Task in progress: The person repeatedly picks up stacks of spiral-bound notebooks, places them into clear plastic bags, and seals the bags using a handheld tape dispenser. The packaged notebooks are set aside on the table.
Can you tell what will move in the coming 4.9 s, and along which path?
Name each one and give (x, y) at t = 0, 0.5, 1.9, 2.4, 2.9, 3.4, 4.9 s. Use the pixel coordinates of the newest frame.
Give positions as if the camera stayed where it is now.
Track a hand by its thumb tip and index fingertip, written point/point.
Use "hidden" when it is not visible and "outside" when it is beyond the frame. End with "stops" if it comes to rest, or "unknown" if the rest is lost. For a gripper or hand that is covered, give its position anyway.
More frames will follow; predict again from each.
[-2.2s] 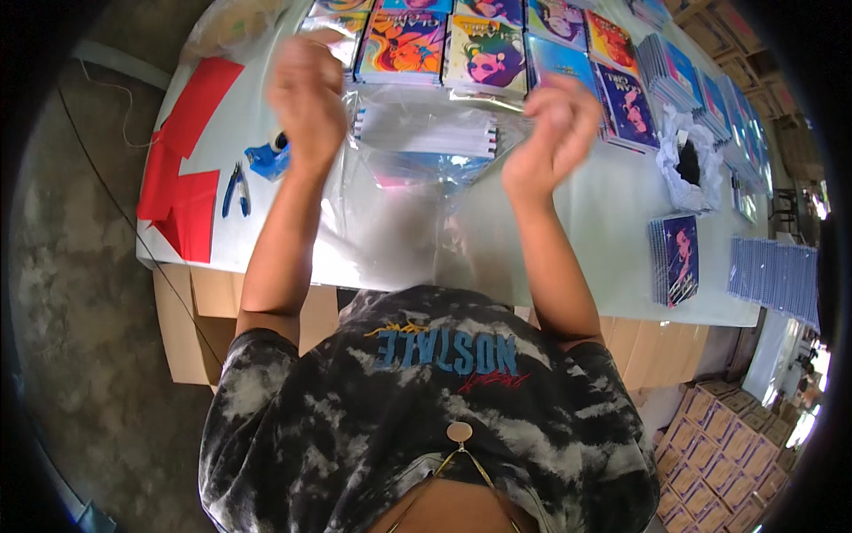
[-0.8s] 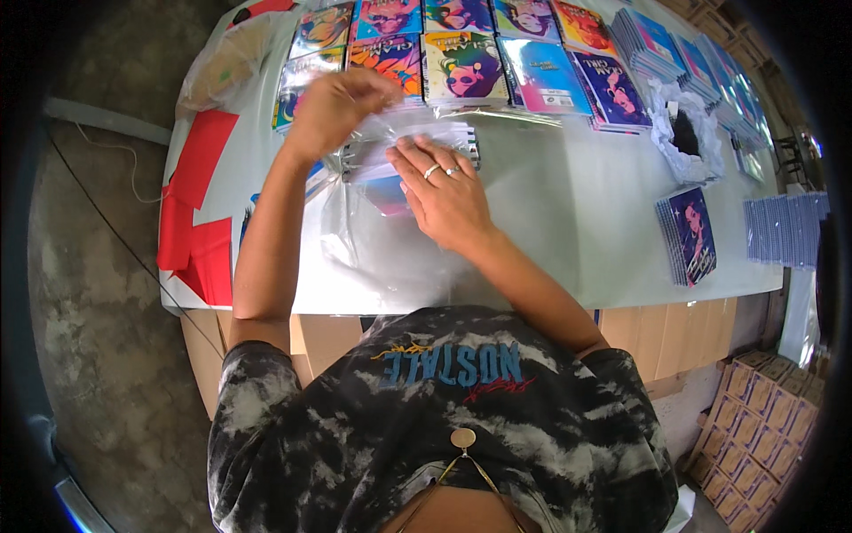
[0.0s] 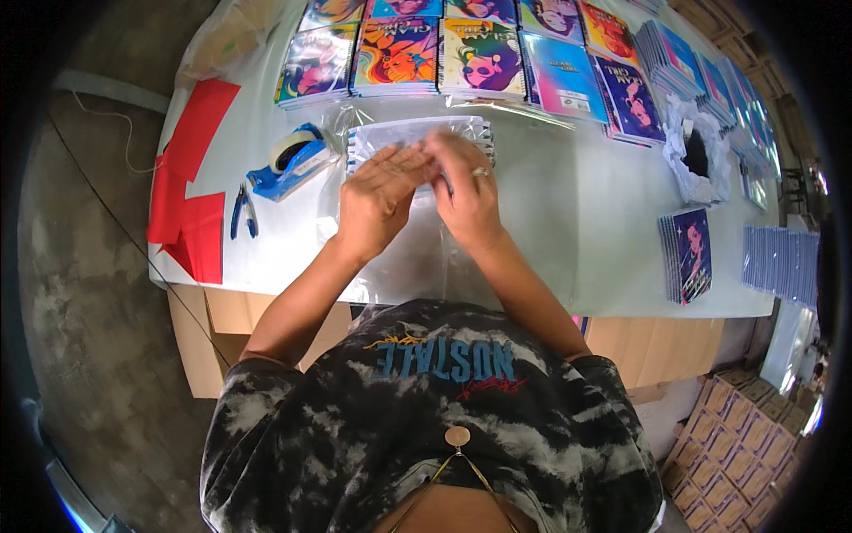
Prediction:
plastic-wrapped stack of spiral notebooks: (419, 147) (418, 152) (415, 158) (450, 215) (705, 255) stops
blue tape dispenser: (293, 163) (299, 162) (271, 185) stops
left hand: (412, 176)/(432, 168) (293, 197)/(266, 183) (426, 181)/(421, 217) (374, 177)/(410, 194) (695, 230)/(670, 206) (632, 148)/(641, 119) (392, 205)/(369, 178)
right hand: (431, 164)/(427, 157) (431, 169)/(435, 176) (434, 185)/(422, 169) (453, 232)/(420, 206) (701, 308)/(712, 302) (701, 307)/(723, 307) (499, 159)/(511, 139)

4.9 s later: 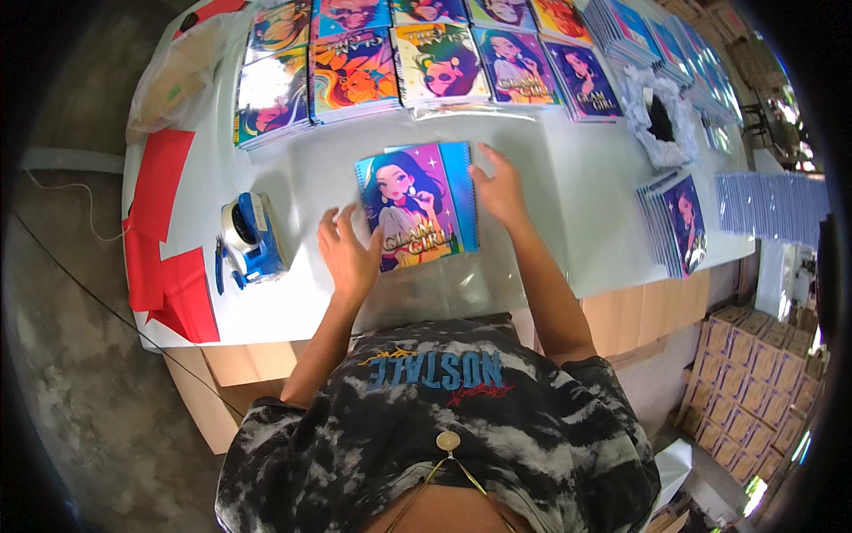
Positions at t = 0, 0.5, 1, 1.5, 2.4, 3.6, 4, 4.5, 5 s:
orange Glam Girl notebook: (353, 72) (354, 68) (424, 202) (424, 202) hidden hidden hidden hidden hidden
cream and green Glam Girl notebook: (441, 64) (437, 66) (426, 68) (510, 36) (427, 203) (427, 203) hidden hidden hidden
blue multicolour Glam Girl notebook: hidden hidden hidden hidden (424, 3) (627, 115) (554, 186) (481, 181) (535, 125)
pink and blue Glam Girl notebook: (353, 15) (353, 15) (353, 15) (353, 15) (353, 15) outside (434, 248) stops
dark Glam Girl notebook with orange portrait: (280, 29) (280, 29) (280, 29) (280, 29) (276, 18) hidden (415, 173) (336, 157) (412, 209)
left hand: (376, 231)/(349, 208) (365, 112)/(365, 91) (328, 106)/(303, 91) (339, 165)/(349, 146) (303, 21)/(292, 13) outside (371, 240)/(388, 231) (308, 154)/(298, 161) (369, 181)/(340, 177)
right hand: (474, 166)/(482, 144) (443, 83)/(484, 61) (425, 86)/(468, 52) (552, 56)/(544, 30) (436, 8)/outside (647, 161)/(651, 155) (587, 216)/(562, 200) (523, 205)/(506, 196) (580, 166)/(572, 157)

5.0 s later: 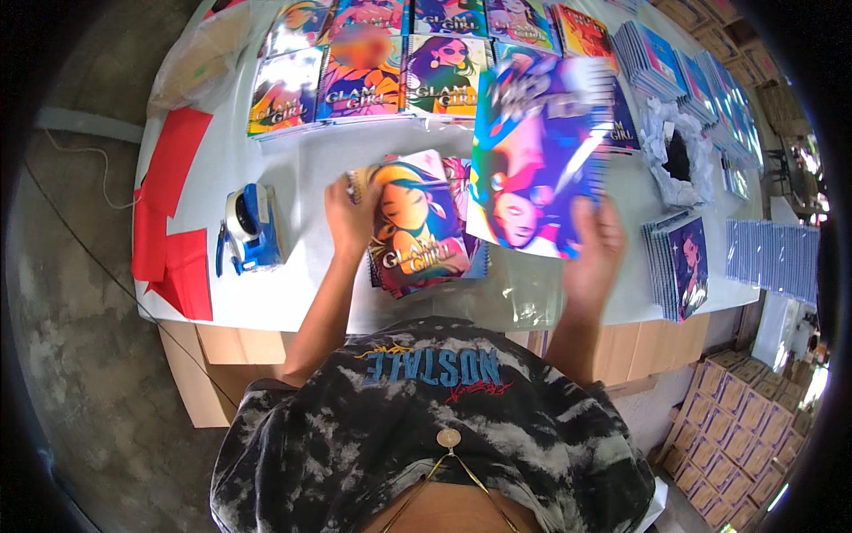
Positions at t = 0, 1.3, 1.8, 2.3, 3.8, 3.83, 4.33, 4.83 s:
stack of spiral notebooks with blue-pink back cover: hidden hidden (414, 228) (428, 263) (429, 210) stops
blue multicolour Glam Girl notebook: (539, 153) (441, 218) (456, 197) hidden hidden hidden hidden hidden
dark Glam Girl notebook with orange portrait: (410, 220) (396, 166) (371, 179) hidden hidden hidden hidden hidden
left hand: (375, 186)/(349, 178) (423, 211)/(407, 181) (394, 227)/(339, 199) (394, 293)/(322, 194) (404, 233)/(393, 238) (405, 231)/(393, 240) (329, 225)/(315, 220) (329, 206)/(325, 206)
right hand: (579, 201)/(572, 190) (561, 83)/(567, 61) (453, 193)/(456, 196) (465, 303)/(517, 218) (448, 234)/(463, 232) (448, 232)/(461, 234) (543, 230)/(553, 227) (551, 225)/(553, 223)

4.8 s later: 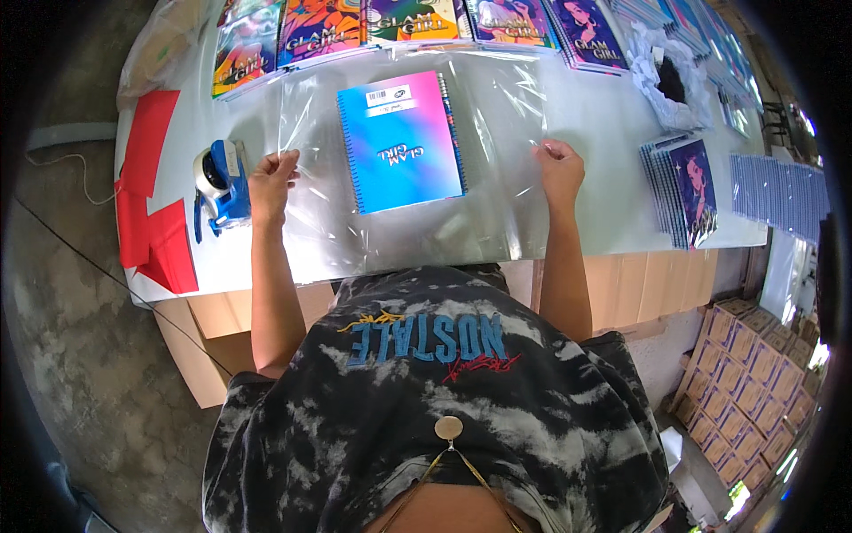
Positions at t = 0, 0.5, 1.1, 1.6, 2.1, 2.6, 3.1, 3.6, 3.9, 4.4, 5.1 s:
stack of spiral notebooks with blue-pink back cover: (401, 141) (401, 141) (397, 147) (402, 143) (407, 141) (407, 138) (405, 140) (404, 140) (407, 140) (405, 146) (378, 123)
clear plastic wrapping sheet: (419, 220) (424, 218) (450, 184) (409, 175) (415, 174) (412, 170) (408, 170) (407, 156) (410, 145) (406, 152) (381, 149)
left hand: (297, 154)/(294, 155) (310, 181)/(307, 191) (415, 165)/(406, 157) (384, 144)/(370, 99) (290, 215)/(276, 200) (219, 240)/(230, 237) (386, 132)/(367, 142) (353, 129)/(335, 137) (364, 130)/(351, 140) (357, 122)/(344, 115) (330, 151)/(318, 122)
right hand: (540, 145)/(543, 143) (531, 136)/(534, 141) (412, 151)/(420, 159) (386, 162)/(389, 152) (395, 169)/(402, 167) (410, 161)/(390, 92) (408, 164)/(388, 80) (451, 41)/(490, 10) (444, 42)/(459, 37) (421, 81)/(443, 75) (421, 82)/(445, 58)

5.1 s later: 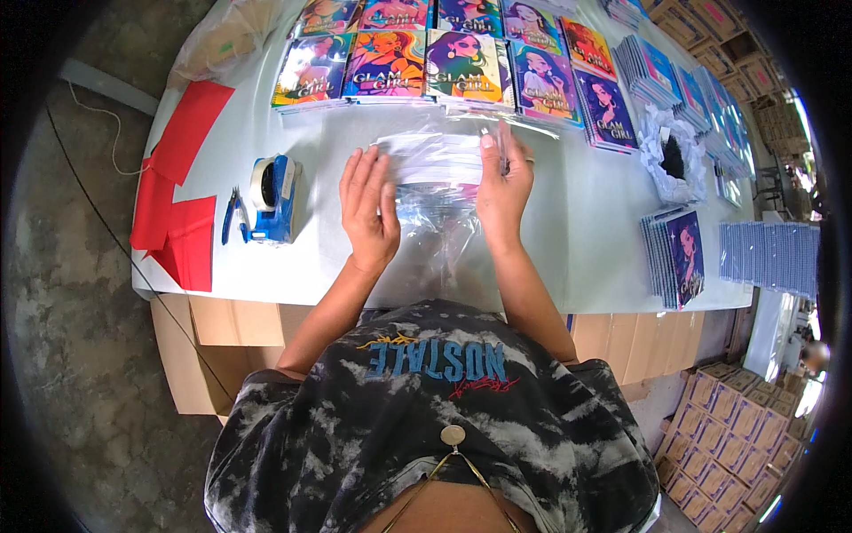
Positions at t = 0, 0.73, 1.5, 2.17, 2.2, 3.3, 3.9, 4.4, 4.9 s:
stack of spiral notebooks with blue-pink back cover: (437, 171) (438, 172) (437, 173) (436, 170) (436, 169) (418, 165) (419, 164) (428, 162) (415, 162)
clear plastic wrapping sheet: (437, 193) (437, 188) (435, 187) (435, 187) (434, 186) (419, 172) (419, 160) (428, 155) (416, 155)
left hand: (395, 185)/(390, 157) (439, 131)/(432, 107) (252, 216)/(264, 224) (302, 166)/(331, 189) (343, 170)/(364, 197) (396, 161)/(375, 150) (361, 186)/(343, 149) (431, 185)/(427, 150) (350, 44)/(370, 40)
right hand: (481, 143)/(501, 126) (446, 185)/(434, 161) (449, 184)/(445, 187) (448, 183)/(447, 189) (447, 185)/(445, 189) (440, 162)/(458, 125) (409, 210)/(406, 169) (467, 158)/(478, 125) (425, 188)/(414, 158)

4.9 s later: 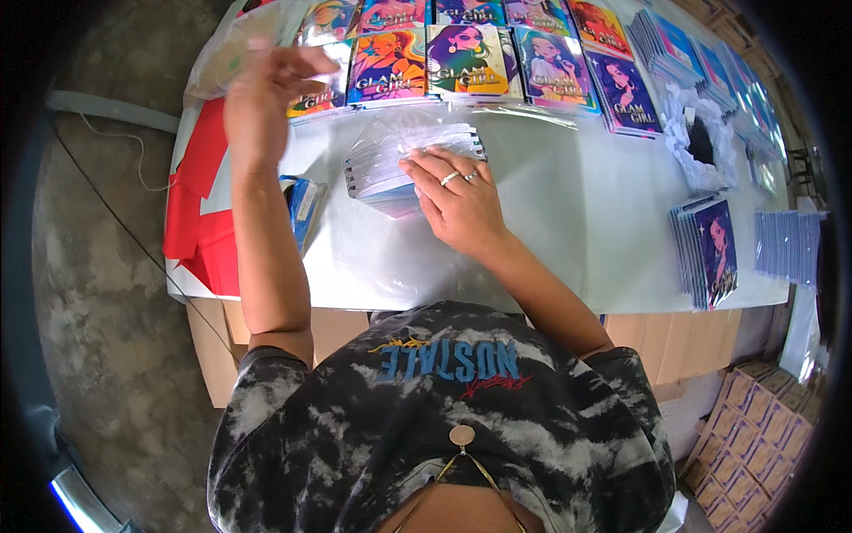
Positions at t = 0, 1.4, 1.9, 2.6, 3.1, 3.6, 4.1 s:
blue tape dispenser: (302, 211) (292, 172) stops
stack of spiral notebooks with blue-pink back cover: (410, 167) (419, 159) (425, 154) (424, 157) (621, 264) (718, 249) (719, 237)
clear plastic wrapping sheet: (410, 160) (419, 159) (425, 154) (424, 157) (621, 264) (718, 249) (719, 237)
left hand: (316, 64)/(340, 54) (280, 185)/(288, 194) (278, 176)/(293, 188) (395, 196)/(376, 187) (537, 243)/(574, 196) (682, 206)/(694, 190) (685, 174)/(678, 164)
right hand: (423, 192)/(407, 163) (434, 166)/(435, 180) (436, 168)/(438, 180) (420, 169)/(409, 125) (652, 328)/(701, 291) (706, 325)/(727, 313) (724, 309)/(723, 296)

